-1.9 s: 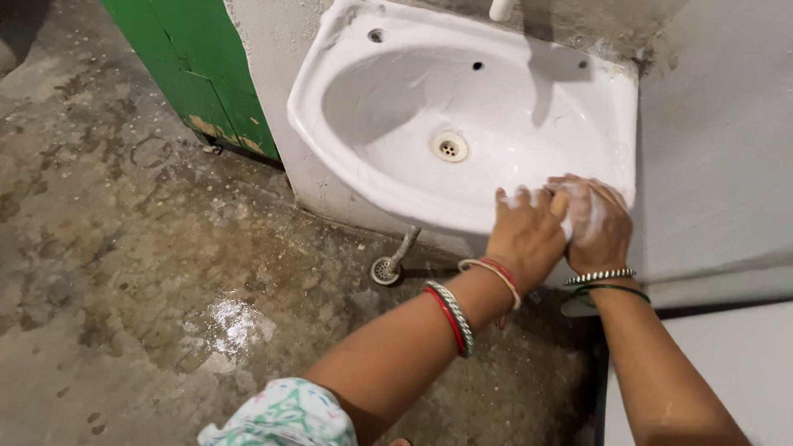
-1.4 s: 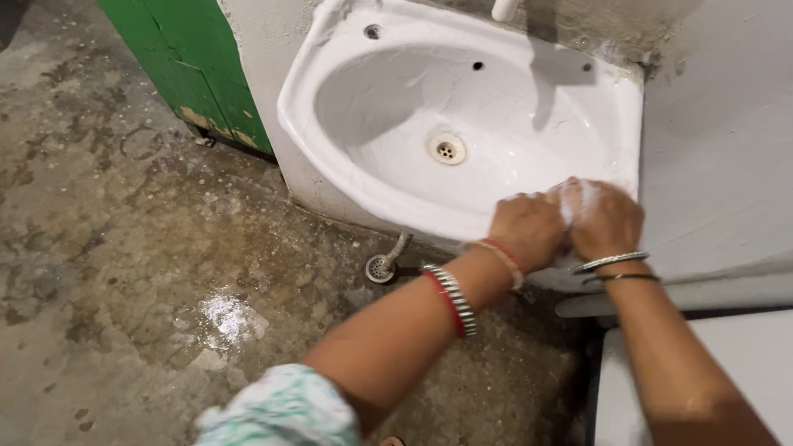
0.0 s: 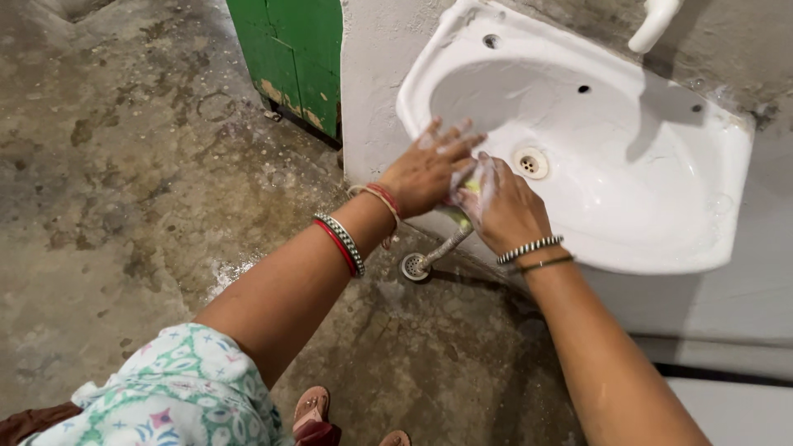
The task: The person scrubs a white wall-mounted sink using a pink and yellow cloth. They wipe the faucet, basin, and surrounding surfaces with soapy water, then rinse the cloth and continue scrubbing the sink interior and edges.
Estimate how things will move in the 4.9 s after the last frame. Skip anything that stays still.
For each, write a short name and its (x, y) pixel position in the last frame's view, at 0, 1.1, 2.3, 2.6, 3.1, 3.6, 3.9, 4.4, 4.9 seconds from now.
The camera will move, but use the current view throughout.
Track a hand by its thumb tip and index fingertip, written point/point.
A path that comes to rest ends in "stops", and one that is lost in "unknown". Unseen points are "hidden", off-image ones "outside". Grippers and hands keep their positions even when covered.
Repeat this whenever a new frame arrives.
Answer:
pink and yellow cloth: (470, 188) hidden hidden hidden hidden hidden (433, 123) (469, 151) (459, 149)
left hand: (465, 207)/(488, 161) (452, 165)/(459, 114) (489, 231)/(492, 179) (463, 224)/(476, 166) (447, 187)/(460, 127) (467, 220)/(484, 174) (428, 146)/(417, 108) (463, 143)/(451, 110) (461, 160)/(454, 131)
right hand: (462, 195)/(490, 163) (437, 176)/(472, 140) (480, 240)/(508, 191) (460, 224)/(491, 183) (432, 182)/(472, 145) (454, 216)/(496, 165) (440, 146)/(464, 120) (467, 169)/(480, 126) (417, 182)/(448, 146)

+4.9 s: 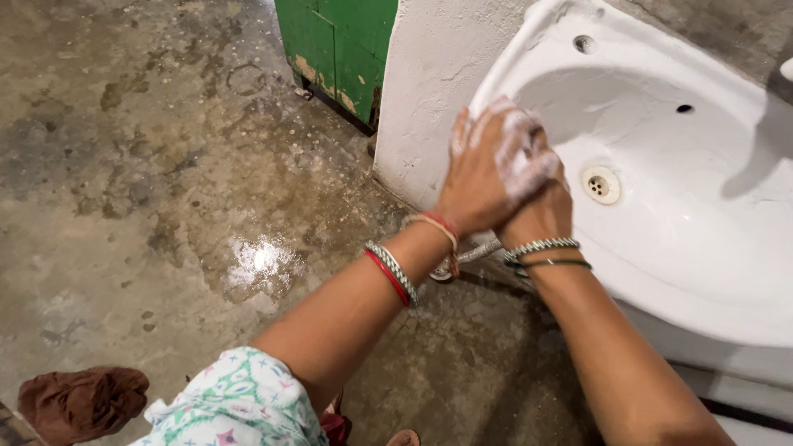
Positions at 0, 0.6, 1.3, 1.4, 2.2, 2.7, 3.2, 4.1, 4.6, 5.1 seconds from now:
pink and yellow cloth: (537, 142) (525, 139) (534, 100) (559, 142) (532, 95) (523, 177) (502, 119) (511, 107) (545, 187) (511, 126)
left hand: (539, 156)/(535, 122) (557, 201)/(557, 145) (540, 123)/(534, 91) (565, 177)/(563, 138) (532, 126)/(529, 100) (534, 202)/(525, 151) (505, 139)/(482, 103) (496, 142)/(478, 94) (554, 228)/(562, 173) (505, 156)/(511, 100)
right hand: (482, 174)/(521, 137) (517, 197)/(554, 147) (500, 158)/(533, 105) (522, 194)/(560, 138) (499, 166)/(537, 121) (528, 199)/(539, 150) (512, 157)/(513, 102) (522, 151)/(514, 94) (563, 225)/(564, 176) (499, 173)/(516, 102)

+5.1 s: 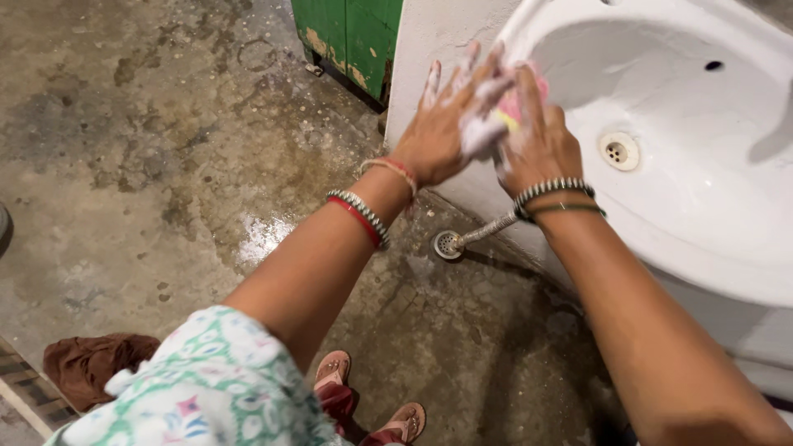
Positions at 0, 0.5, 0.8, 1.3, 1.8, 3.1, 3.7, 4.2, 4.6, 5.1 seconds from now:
pink and yellow cloth: (517, 102) (620, 243) (568, 197) (570, 199) (571, 201) hidden (600, 228) outside outside outside
left hand: (510, 134)/(518, 73) (594, 254)/(635, 189) (547, 213)/(605, 170) (498, 123)/(542, 75) (558, 213)/(602, 175) (495, 137)/(548, 99) (572, 204)/(612, 180) (760, 311)/outside outside outside
right hand: (504, 152)/(523, 76) (593, 261)/(634, 209) (558, 212)/(591, 174) (496, 153)/(549, 90) (586, 225)/(606, 185) (521, 150)/(555, 115) (592, 224)/(622, 181) outside outside outside

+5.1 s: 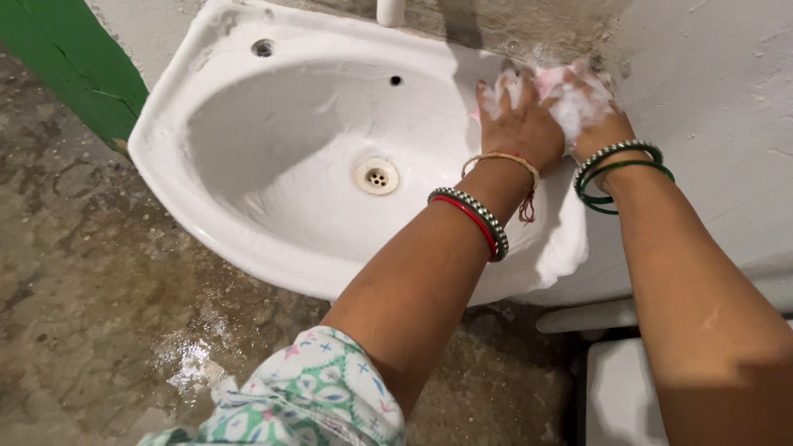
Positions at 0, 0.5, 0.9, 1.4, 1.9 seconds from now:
pink and yellow cloth: (550, 92) (557, 138) (560, 82) (560, 173) (555, 91)
left hand: (547, 129)/(555, 91) (544, 195)/(562, 155) (554, 118)/(571, 69) (550, 227)/(572, 163) (553, 135)/(557, 86)
right hand: (585, 124)/(549, 95) (568, 186)/(567, 129) (582, 128)/(588, 57) (571, 228)/(579, 145) (567, 148)/(566, 81)

